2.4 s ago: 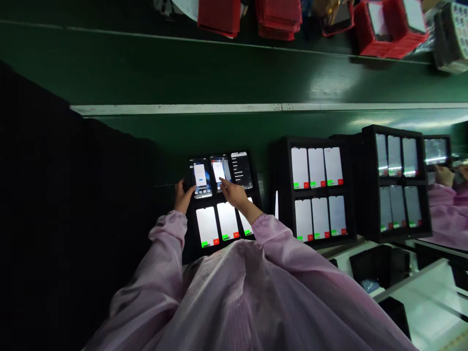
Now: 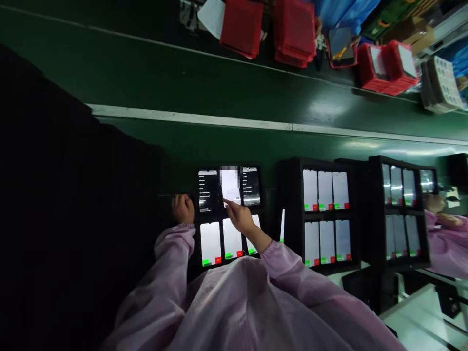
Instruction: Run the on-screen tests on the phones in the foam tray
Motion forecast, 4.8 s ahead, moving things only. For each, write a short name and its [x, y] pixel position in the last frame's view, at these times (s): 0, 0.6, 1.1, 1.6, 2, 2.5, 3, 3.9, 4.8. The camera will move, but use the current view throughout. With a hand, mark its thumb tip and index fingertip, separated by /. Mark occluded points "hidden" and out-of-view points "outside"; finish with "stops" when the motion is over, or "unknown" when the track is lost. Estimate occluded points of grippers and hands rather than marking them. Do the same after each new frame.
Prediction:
right hand: [225, 206]/[220, 198] [220, 190]/[216, 183] [237, 202]/[234, 197] [236, 207]/[233, 199] [237, 206]/[233, 198] [235, 206]/[233, 199] [235, 206]/[232, 198] [239, 206]/[235, 199] [237, 202]/[233, 193]

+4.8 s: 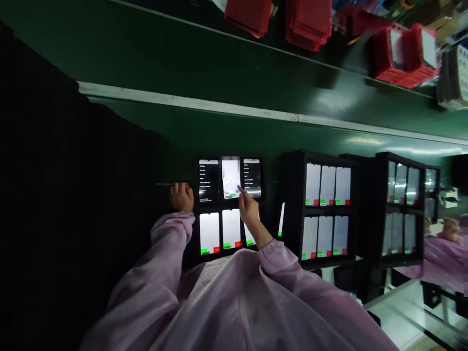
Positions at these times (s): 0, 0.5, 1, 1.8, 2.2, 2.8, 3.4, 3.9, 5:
left hand: [185, 186]/[189, 186] [185, 186]/[189, 186] [184, 186]/[189, 187] [186, 186]/[190, 188] [185, 187]/[190, 187] [185, 187]/[190, 187] [185, 187]/[189, 187] [185, 186]/[190, 187] [193, 192]/[190, 186]
right hand: [238, 194]/[234, 185] [250, 175]/[247, 168] [232, 176]/[229, 168] [210, 178]/[207, 170] [228, 177]/[224, 170] [238, 180]/[235, 172] [218, 186]/[215, 177] [225, 197]/[221, 189] [246, 199]/[242, 193]

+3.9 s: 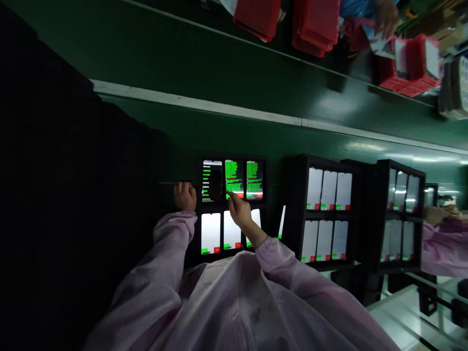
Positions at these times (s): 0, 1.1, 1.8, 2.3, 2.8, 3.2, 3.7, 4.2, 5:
left hand: [188, 185]/[192, 186] [195, 191]/[192, 185] [196, 187]/[192, 179] [199, 194]/[192, 179] [200, 191]/[193, 179] [198, 190]/[193, 179] [197, 188]/[193, 178] [195, 224]/[191, 211] [197, 237]/[188, 222]
right hand: [227, 197]/[223, 189] [247, 200]/[244, 194] [243, 202]/[239, 195] [241, 203]/[237, 196] [235, 200]/[232, 191] [247, 199]/[244, 190] [251, 202]/[247, 194] [239, 244]/[234, 234] [242, 247]/[237, 237]

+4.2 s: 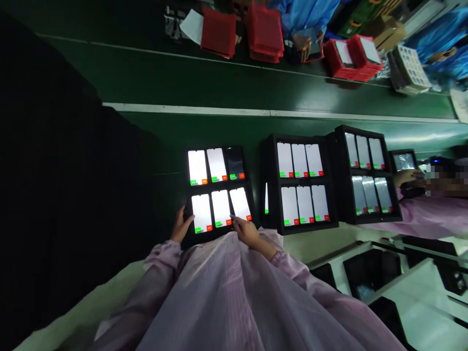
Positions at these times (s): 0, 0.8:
left hand: [190, 213]/[186, 203] [194, 225]/[184, 214]

